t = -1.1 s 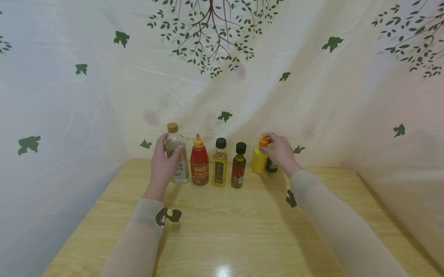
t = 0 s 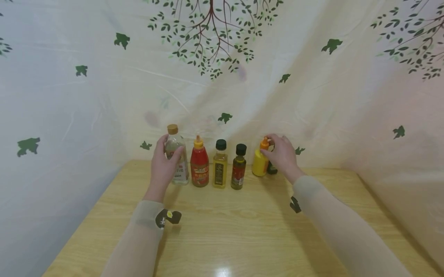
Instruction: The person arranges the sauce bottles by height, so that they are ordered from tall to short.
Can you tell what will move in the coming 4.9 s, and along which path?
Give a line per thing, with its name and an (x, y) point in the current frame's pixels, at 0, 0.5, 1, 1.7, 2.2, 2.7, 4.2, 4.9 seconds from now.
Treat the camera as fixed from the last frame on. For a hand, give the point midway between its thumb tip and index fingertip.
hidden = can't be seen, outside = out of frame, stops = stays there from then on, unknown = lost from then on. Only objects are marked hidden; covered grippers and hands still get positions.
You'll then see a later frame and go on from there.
yellow squeeze bottle with orange cap: (261, 161) (261, 164) (261, 171) (259, 174) stops
right hand: (264, 144) (265, 145) (265, 151) (262, 156) (262, 158) (260, 159) (261, 152) (275, 139)

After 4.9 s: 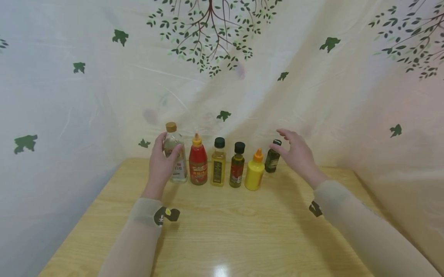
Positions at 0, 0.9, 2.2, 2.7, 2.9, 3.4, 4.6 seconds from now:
small dark green bottle: (273, 158) (273, 158) (275, 155) (274, 156) (275, 158) (275, 163) (274, 175)
right hand: (274, 138) (275, 141) (275, 143) (276, 145) (277, 146) (278, 149) (276, 160)

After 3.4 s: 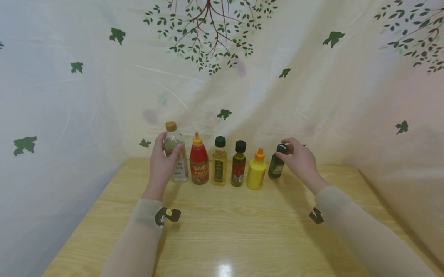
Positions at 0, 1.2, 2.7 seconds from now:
small dark green bottle: (277, 163) (276, 175) (277, 175)
right hand: (280, 148) (278, 159) (282, 160)

